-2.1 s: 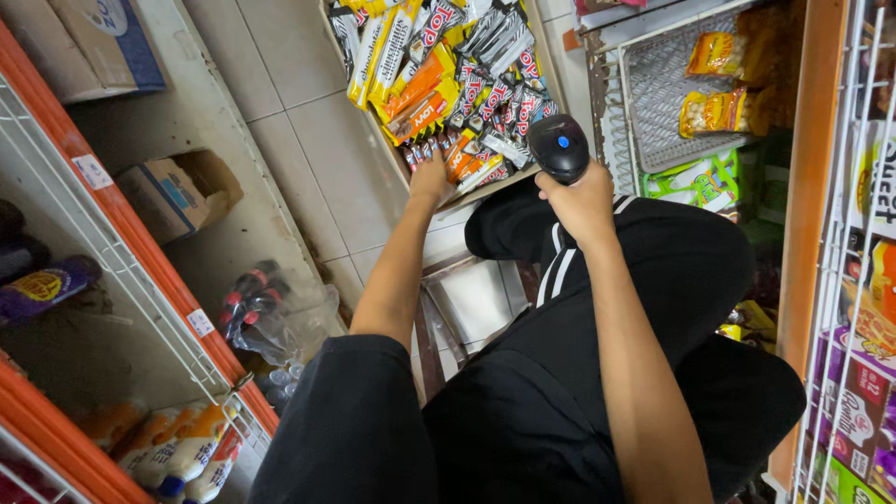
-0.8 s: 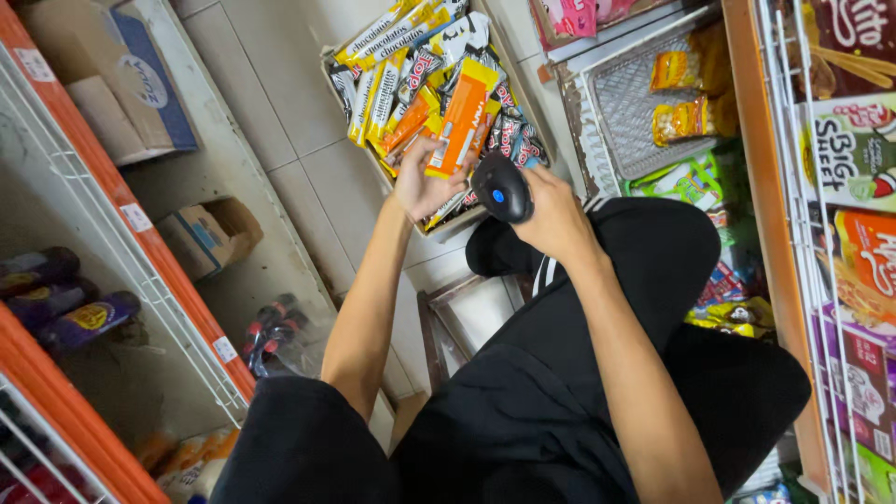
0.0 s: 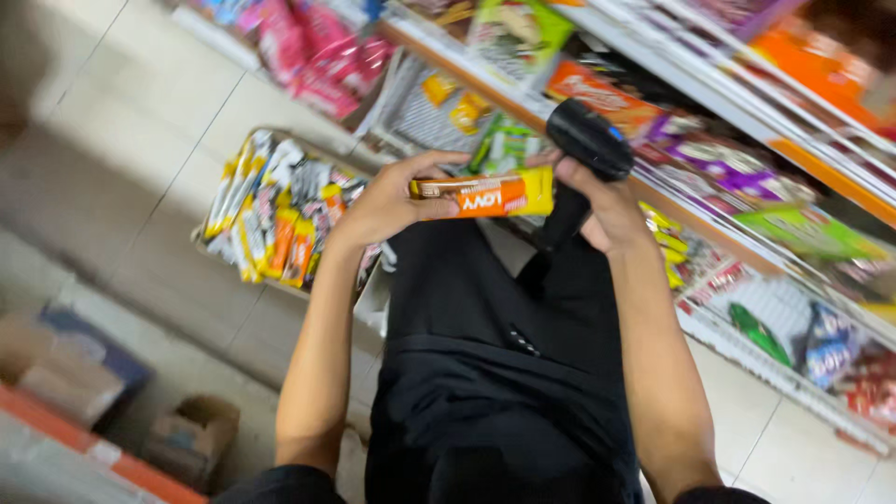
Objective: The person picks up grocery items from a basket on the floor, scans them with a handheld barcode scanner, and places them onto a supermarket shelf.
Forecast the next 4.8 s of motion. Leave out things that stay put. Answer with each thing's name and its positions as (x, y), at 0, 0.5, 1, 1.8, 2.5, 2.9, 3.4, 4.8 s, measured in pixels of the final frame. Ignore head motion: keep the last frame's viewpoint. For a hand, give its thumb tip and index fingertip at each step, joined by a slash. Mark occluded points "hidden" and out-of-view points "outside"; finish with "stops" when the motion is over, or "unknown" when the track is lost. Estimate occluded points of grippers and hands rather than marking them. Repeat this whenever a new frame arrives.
black handheld barcode scanner: (582, 154) (713, 215) (816, 217) (796, 203) (414, 172) (370, 217) (396, 222) (484, 198)
orange and yellow Lovy snack bar: (484, 195) (656, 174) hidden hidden hidden hidden hidden hidden
orange and yellow Lovy snack bar: (335, 207) (335, 207) (335, 207) (335, 207) (335, 207) (335, 207) (336, 238) (382, 214)
left hand: (455, 212)/(464, 159) (672, 186)/(668, 121) (797, 20)/outside (758, 21)/(761, 10) (347, 233)/(356, 227) (358, 285)/(356, 282) (380, 261)/(372, 252) (379, 222)/(380, 206)
right hand: (556, 172)/(555, 153) (659, 222)/(688, 196) (772, 206)/(789, 198) (752, 197)/(766, 186) (399, 203)/(396, 194) (368, 241)/(371, 242) (388, 241)/(389, 240) (466, 206)/(460, 205)

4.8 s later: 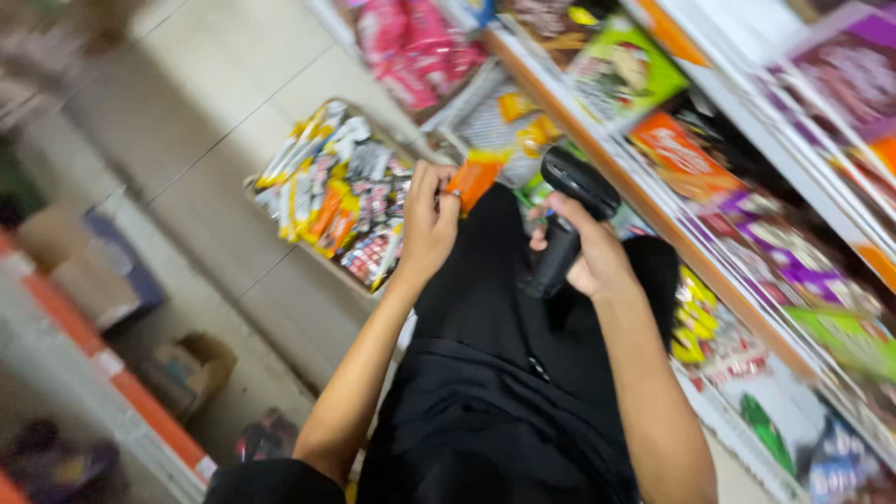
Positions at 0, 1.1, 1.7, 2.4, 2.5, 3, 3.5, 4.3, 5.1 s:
black handheld barcode scanner: (574, 196) outside (881, 319) (469, 199) (428, 186) (411, 200) (412, 214) (399, 236) (495, 209)
orange and yellow Lovy snack bar: (337, 228) (337, 228) (337, 228) (337, 228) (337, 228) (337, 228) (337, 228) (364, 227) (454, 240)
left hand: (448, 196)/(454, 179) outside outside (406, 241)/(411, 237) (388, 247)/(393, 244) (383, 253)/(379, 246) (382, 257)/(379, 253) (389, 257)/(382, 242) (442, 214)/(435, 207)
right hand: (552, 200)/(543, 198) (886, 327)/(895, 316) (834, 309)/(844, 299) (452, 227)/(453, 219) (417, 213)/(420, 209) (411, 222)/(417, 209) (412, 236)/(415, 220) (412, 253)/(406, 232) (479, 226)/(480, 214)

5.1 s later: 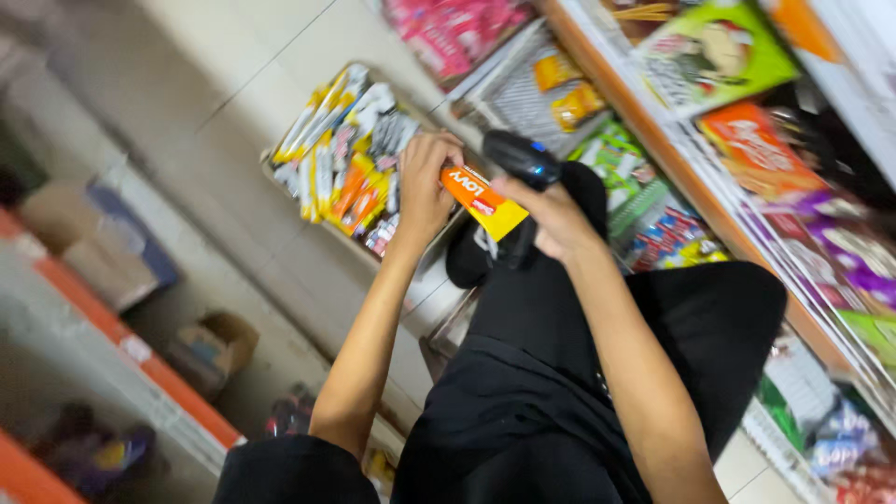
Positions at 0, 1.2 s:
black handheld barcode scanner: (521, 168) outside
left hand: (460, 171)/(454, 163) outside
right hand: (503, 186)/(503, 173) outside

